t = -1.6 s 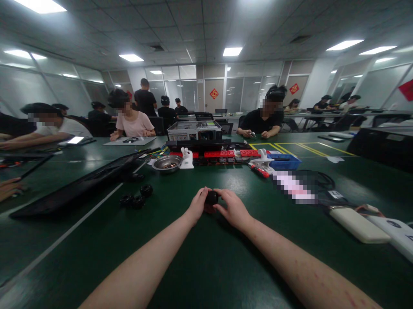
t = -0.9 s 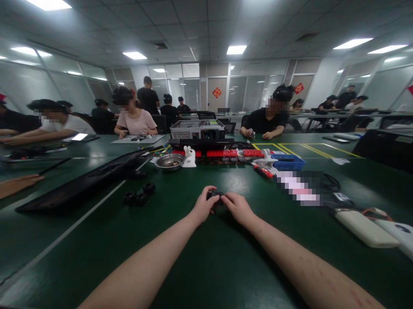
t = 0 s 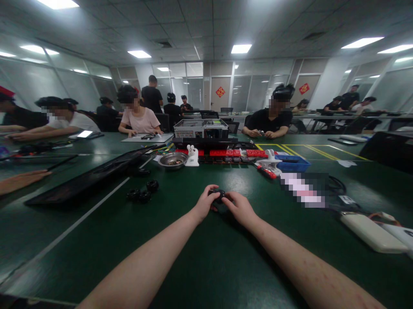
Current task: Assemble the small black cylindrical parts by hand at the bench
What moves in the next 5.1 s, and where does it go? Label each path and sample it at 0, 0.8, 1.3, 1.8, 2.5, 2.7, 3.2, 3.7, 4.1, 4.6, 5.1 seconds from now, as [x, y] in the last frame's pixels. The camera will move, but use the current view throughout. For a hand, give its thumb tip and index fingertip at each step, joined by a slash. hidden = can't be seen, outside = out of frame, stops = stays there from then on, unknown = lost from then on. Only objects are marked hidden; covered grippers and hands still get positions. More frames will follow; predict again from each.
left hand: [210, 190]/[209, 186] [213, 199]/[212, 189] [210, 188]/[210, 190] [209, 190]/[210, 188] [208, 191]/[210, 188] [211, 195]/[211, 189] [206, 185]/[209, 190] [210, 190]/[210, 187] [207, 185]/[209, 189] [210, 192]/[210, 187] [210, 190]/[209, 188]
right hand: [214, 197]/[213, 196] [214, 193]/[218, 204] [213, 203]/[212, 192] [214, 195]/[216, 201] [215, 194]/[216, 194] [215, 195]/[217, 202] [212, 203]/[208, 187] [213, 197]/[215, 200] [213, 204]/[209, 189] [214, 196]/[215, 200] [211, 201]/[212, 198]

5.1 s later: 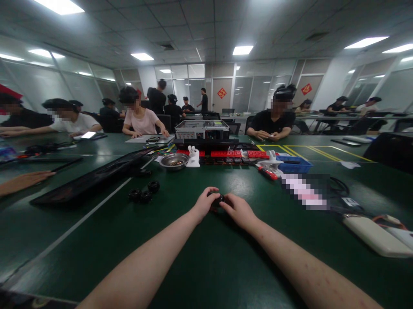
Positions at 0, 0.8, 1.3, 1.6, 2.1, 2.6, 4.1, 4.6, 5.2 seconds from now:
right hand: [212, 201]/[213, 199] [214, 197]/[215, 201] [213, 201]/[214, 186] [215, 195]/[217, 205] [213, 204]/[212, 191] [214, 198]/[216, 202] [213, 200]/[211, 190] [213, 201]/[211, 193] [214, 195]/[217, 205]

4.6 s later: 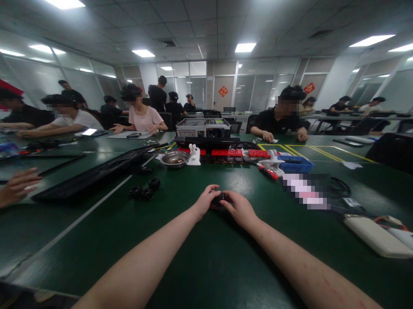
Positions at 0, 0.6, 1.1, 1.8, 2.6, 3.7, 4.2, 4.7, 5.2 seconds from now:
left hand: [210, 189]/[211, 185] [212, 194]/[211, 186] [210, 188]/[210, 188] [208, 185]/[210, 187] [209, 187]/[210, 187] [214, 196]/[213, 187] [213, 191]/[212, 187] [209, 186]/[211, 186] [210, 191]/[211, 185]
right hand: [213, 199]/[212, 192] [215, 194]/[217, 203] [213, 203]/[212, 189] [215, 199]/[214, 201] [211, 202]/[210, 202] [214, 194]/[217, 206] [216, 191]/[218, 205] [212, 197]/[212, 198] [213, 195]/[214, 201]

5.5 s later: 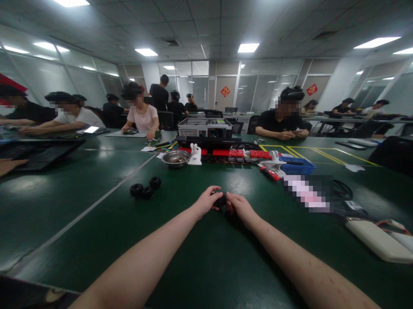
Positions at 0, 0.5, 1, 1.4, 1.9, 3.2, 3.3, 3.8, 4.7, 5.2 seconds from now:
right hand: [217, 191]/[219, 203] [213, 197]/[216, 203] [214, 195]/[217, 205] [217, 191]/[220, 204] [212, 200]/[214, 204] [211, 200]/[215, 206] [213, 196]/[218, 207] [213, 196]/[218, 207] [215, 193]/[216, 202] [216, 194]/[214, 193]

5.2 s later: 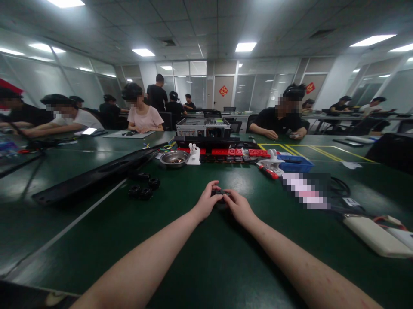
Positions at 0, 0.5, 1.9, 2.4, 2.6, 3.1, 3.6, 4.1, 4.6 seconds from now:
small black cylindrical part: [220, 197] [223, 197] [220, 198] [220, 198] [221, 194] [226, 199] [234, 205] [333, 229] [329, 224]
left hand: [212, 193]/[210, 181] [211, 185]/[211, 190] [210, 188]/[210, 186] [210, 190]/[211, 186] [210, 192]/[211, 183] [220, 205]/[216, 194] [221, 214]/[210, 192] unknown
right hand: [215, 194]/[213, 192] [213, 201]/[212, 186] [214, 196]/[212, 193] [214, 194]/[213, 194] [217, 192]/[214, 190] [216, 194]/[214, 188] [221, 204]/[217, 197] [326, 224]/[318, 214] [310, 214]/[309, 207]

